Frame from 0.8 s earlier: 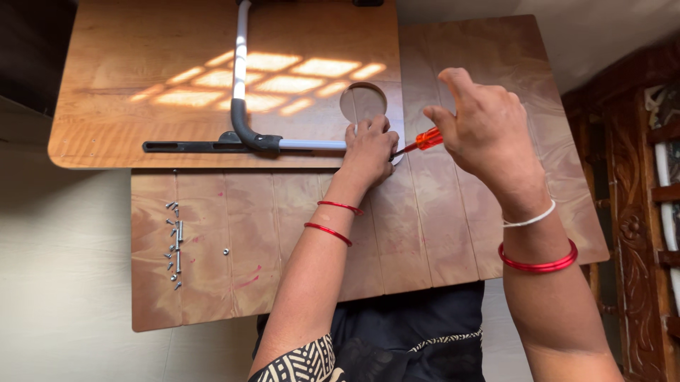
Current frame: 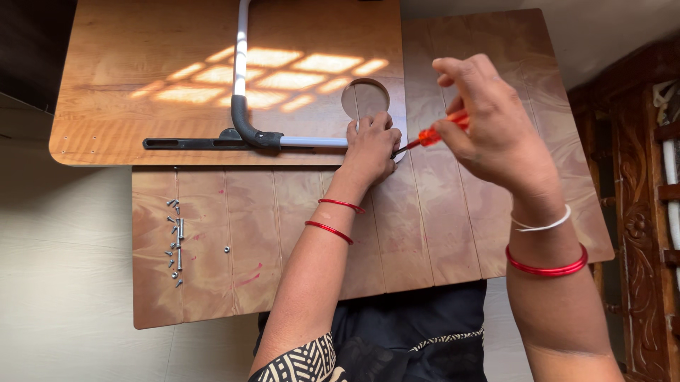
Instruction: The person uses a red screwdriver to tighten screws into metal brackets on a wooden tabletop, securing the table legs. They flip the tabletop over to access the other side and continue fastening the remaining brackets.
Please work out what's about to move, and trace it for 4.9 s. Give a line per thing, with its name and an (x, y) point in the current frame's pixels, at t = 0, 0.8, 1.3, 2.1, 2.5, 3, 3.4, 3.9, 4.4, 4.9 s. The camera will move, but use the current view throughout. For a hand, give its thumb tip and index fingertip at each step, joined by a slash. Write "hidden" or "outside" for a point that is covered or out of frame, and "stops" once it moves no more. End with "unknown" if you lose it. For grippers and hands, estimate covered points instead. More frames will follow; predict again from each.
red screwdriver: (430, 136) (433, 130) (431, 125) (426, 122) (431, 127) (445, 127) (449, 125) (442, 132) (438, 133) (436, 127)
left hand: (390, 165)/(393, 150) (387, 160)/(394, 149) (384, 155)/(395, 149) (394, 160)/(394, 151) (392, 161)/(395, 152) (399, 161)/(398, 148) (390, 169)/(387, 155) (364, 155)/(393, 158) stops
right hand: (436, 120)/(442, 67) (441, 106)/(454, 53) (429, 93)/(454, 93) (431, 95)/(446, 77) (435, 92)/(445, 83) (459, 89)/(472, 86) (474, 94)/(485, 98) (458, 96)/(469, 102) (457, 98)/(466, 102) (448, 95)/(470, 86)

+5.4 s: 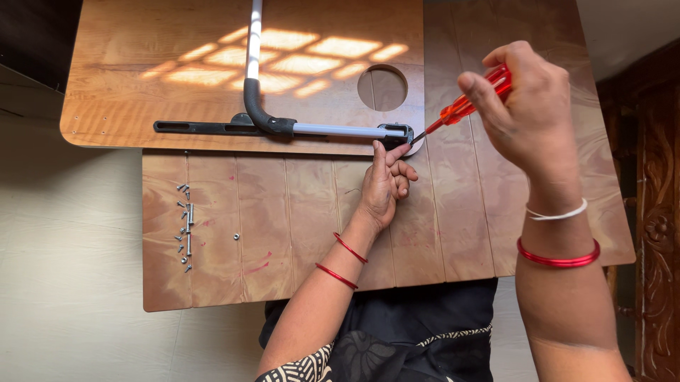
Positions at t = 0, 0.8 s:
right hand: (468, 76)/(490, 71) (485, 79)/(494, 58)

